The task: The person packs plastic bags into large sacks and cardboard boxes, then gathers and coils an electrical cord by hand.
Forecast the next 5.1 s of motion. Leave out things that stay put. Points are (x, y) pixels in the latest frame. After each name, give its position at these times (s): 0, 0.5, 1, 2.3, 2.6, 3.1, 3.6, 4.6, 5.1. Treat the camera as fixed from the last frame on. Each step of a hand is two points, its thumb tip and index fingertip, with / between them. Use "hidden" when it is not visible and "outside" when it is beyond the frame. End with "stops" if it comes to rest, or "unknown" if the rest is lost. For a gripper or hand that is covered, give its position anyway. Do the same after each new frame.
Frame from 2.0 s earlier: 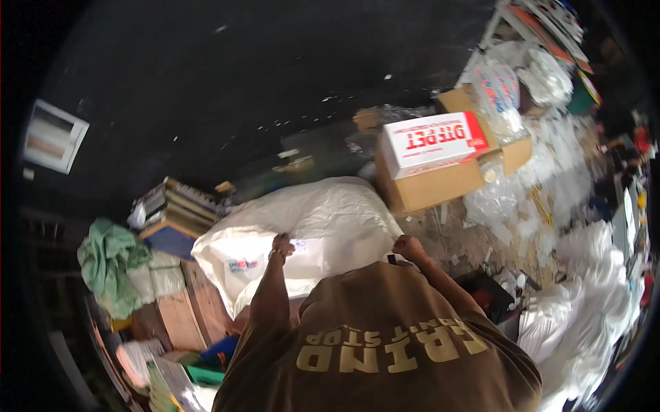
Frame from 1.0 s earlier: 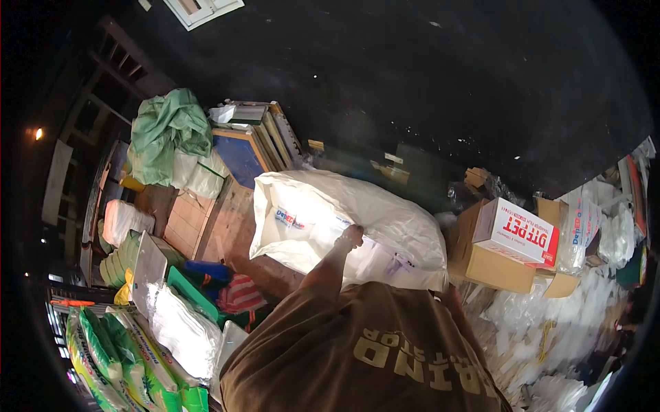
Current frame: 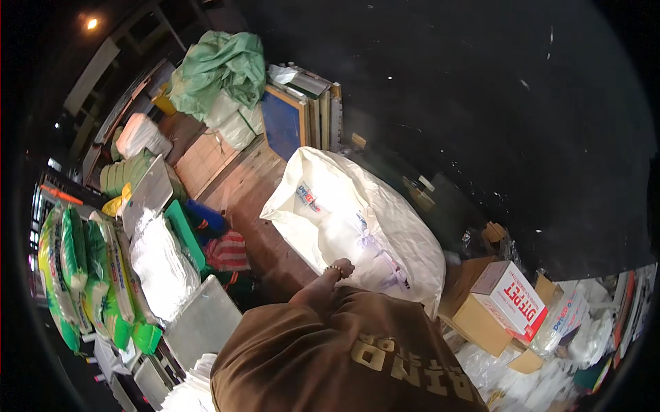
large white woven sack: (356, 227) (366, 227) (337, 221) (334, 200) (350, 209) (354, 219) stops
left hand: (352, 266)/(348, 270) (326, 279)/(326, 281) (277, 266)/(277, 268) (224, 204)/(223, 205) (212, 183)/(215, 184) (215, 155)/(216, 159) (226, 161)/(225, 164) (257, 127)/(257, 128) (255, 136)/(256, 136)
right hand: (428, 316)/(435, 309) (457, 279)/(456, 274) (444, 277)/(446, 279) (284, 192)/(289, 197) (312, 195)/(318, 190) (299, 173)/(299, 175) (292, 179)/(297, 187) (279, 182)/(280, 184) (278, 183)/(283, 185)

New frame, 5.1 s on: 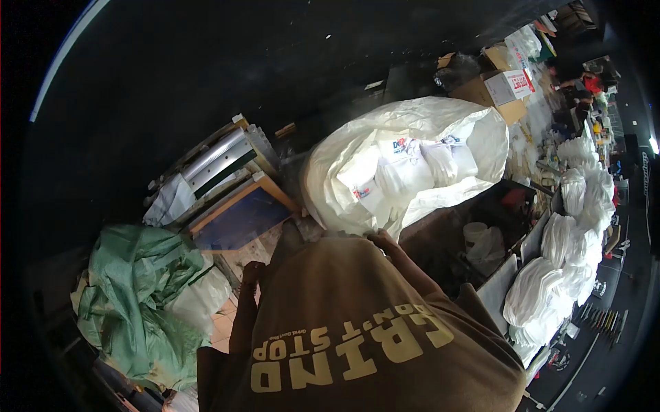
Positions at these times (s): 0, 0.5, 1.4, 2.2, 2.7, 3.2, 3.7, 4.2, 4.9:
large white woven sack: (405, 167) (413, 161) (420, 185) (426, 176) (430, 188) (418, 182) stops
left hand: (264, 264)/(263, 262) (259, 258)/(258, 261) (261, 242)/(260, 243) (355, 228)/(337, 221) (399, 226)/(389, 200) (387, 228)/(385, 228) (384, 226)/(382, 228) (383, 223)/(381, 224) (378, 224)/(379, 221)
right hand: (368, 236)/(365, 231) (363, 231)/(366, 226) (365, 265)/(370, 265) (383, 276)/(386, 277) (406, 288)/(410, 286) (402, 271)/(406, 273) (398, 268)/(400, 270) (395, 266)/(396, 269) (395, 266)/(395, 271)

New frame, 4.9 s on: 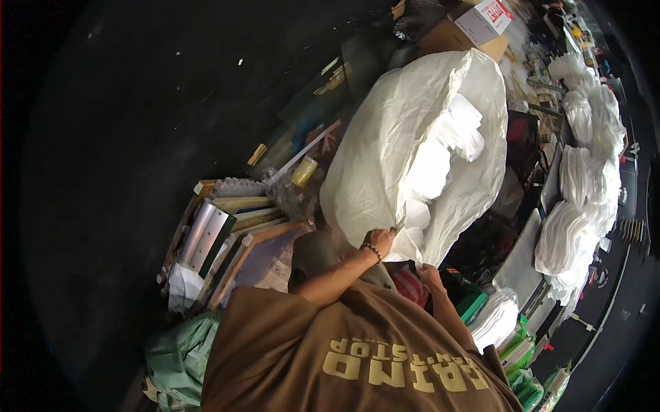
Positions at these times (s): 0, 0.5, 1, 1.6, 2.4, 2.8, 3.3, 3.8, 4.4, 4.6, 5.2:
large white woven sack: (415, 160) (412, 159) (410, 166) (412, 162) (414, 148) (434, 154) (493, 195) (490, 241) (514, 224) (535, 195) (612, 196)
left hand: (389, 236)/(389, 231) (325, 185)/(320, 186) (312, 164)/(311, 159) (313, 161)/(305, 154) (375, 225)/(360, 200) (361, 232)/(358, 230) (290, 183)/(291, 179) (282, 193)/(286, 191) (294, 209)/(288, 210) (289, 214)/(282, 221) (440, 181)/(435, 182)
right hand: (418, 265)/(420, 267) (393, 250)/(399, 245) (381, 248)/(388, 244) (381, 247)/(389, 243) (392, 254)/(402, 253) (400, 259)/(400, 258) (339, 243)/(344, 240) (351, 268)/(352, 254) (436, 232)/(439, 231) (477, 212)/(497, 213) (486, 177)/(479, 171)

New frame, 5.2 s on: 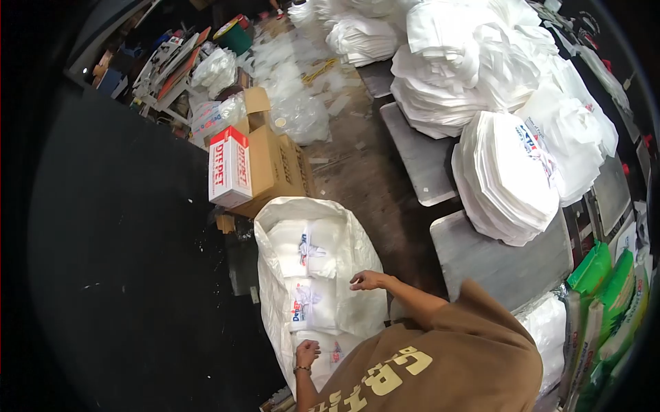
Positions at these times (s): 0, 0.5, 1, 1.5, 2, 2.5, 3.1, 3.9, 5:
open cardboard box of plastic scraps: (239, 115) (239, 115) (239, 115) (239, 115) (239, 115) (239, 115) (232, 125) (241, 124) (230, 127)
translucent film sheet with blue and red logos: (214, 118) (214, 118) (214, 118) (214, 118) (214, 118) (220, 116) (226, 115) (244, 125) (218, 114)
left hand: (317, 341)/(318, 343) (317, 294)/(317, 297) (223, 188)/(227, 201) (217, 186)/(215, 202) (214, 119)/(201, 123) (228, 106)/(215, 110) (234, 104)/(225, 108) (251, 120)/(240, 121) (219, 126)/(214, 129)
right hand: (353, 284)/(355, 274) (423, 228)/(426, 221) (405, 217)/(408, 217) (331, 108)/(338, 108) (292, 85)/(296, 85) (263, 91)/(266, 89) (246, 107)/(253, 103) (259, 91)/(264, 96) (228, 108)/(218, 108)

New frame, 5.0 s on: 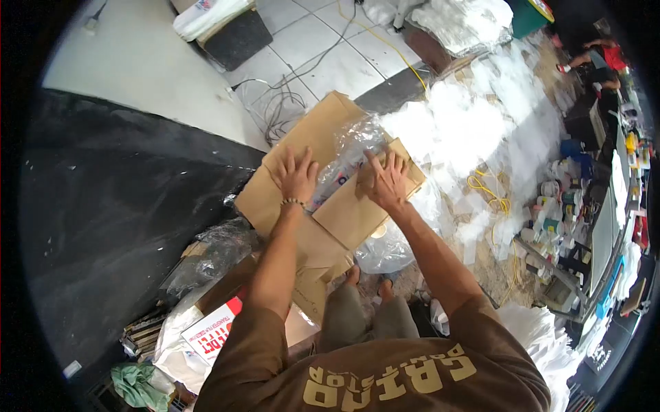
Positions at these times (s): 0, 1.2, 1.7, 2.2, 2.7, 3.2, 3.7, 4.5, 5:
open cardboard box of plastic scraps: (328, 185) (338, 170) (343, 167) (345, 174) stops
left hand: (317, 167)/(308, 150) (326, 180)/(306, 164) (367, 233)/(351, 210) (395, 294)/(371, 285) (381, 306)/(375, 306) (380, 305)/(376, 305) (373, 306)/(369, 305) (385, 289)/(380, 289) (430, 209)/(425, 206)
right hand: (361, 186)/(358, 152) (371, 194)/(362, 157) (465, 271)/(457, 259) (488, 219)/(484, 217) (471, 245)/(465, 238) (453, 246)/(451, 241) (447, 248)/(447, 244) (458, 229)/(457, 223) (522, 193)/(523, 198)

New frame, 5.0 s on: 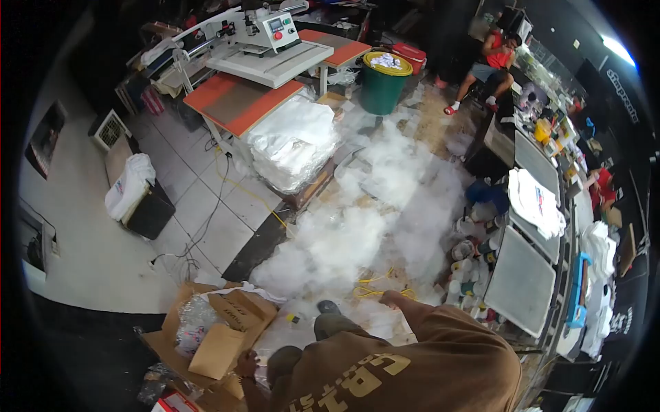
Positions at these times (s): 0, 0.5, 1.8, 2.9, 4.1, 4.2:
open cardboard box of plastic scraps: (211, 332) (211, 332) (205, 334) (294, 275) (411, 346) (414, 346)
left hand: (252, 351)/(253, 348) (278, 362)/(277, 361) (218, 361)/(217, 374) (313, 308)/(314, 326) (418, 337)/(419, 335) (417, 338)/(418, 337)
right hand: (379, 300)/(384, 302) (353, 285)/(355, 283) (187, 299)/(179, 287) (277, 235)/(257, 230) (360, 307)/(355, 309) (345, 298)/(339, 301)

